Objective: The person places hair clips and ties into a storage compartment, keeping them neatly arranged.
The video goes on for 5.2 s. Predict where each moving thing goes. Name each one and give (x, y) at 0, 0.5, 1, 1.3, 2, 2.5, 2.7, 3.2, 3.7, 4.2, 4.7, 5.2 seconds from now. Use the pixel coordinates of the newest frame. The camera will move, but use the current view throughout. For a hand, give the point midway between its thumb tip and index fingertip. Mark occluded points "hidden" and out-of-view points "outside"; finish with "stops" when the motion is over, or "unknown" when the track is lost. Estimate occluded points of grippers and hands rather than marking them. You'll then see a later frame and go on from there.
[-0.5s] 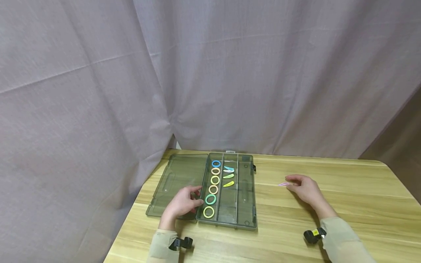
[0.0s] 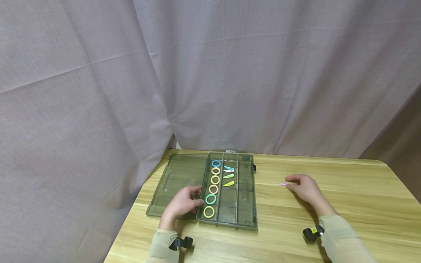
pink hair clip: (285, 184) (284, 185) (284, 185) (284, 185) (282, 184) (269, 182) (262, 183) (242, 187) (230, 187) (226, 189) stops
right hand: (292, 182) (292, 183) (292, 183) (292, 183) (290, 182) (279, 181) (271, 181) (254, 185) (242, 186) (236, 186) stops

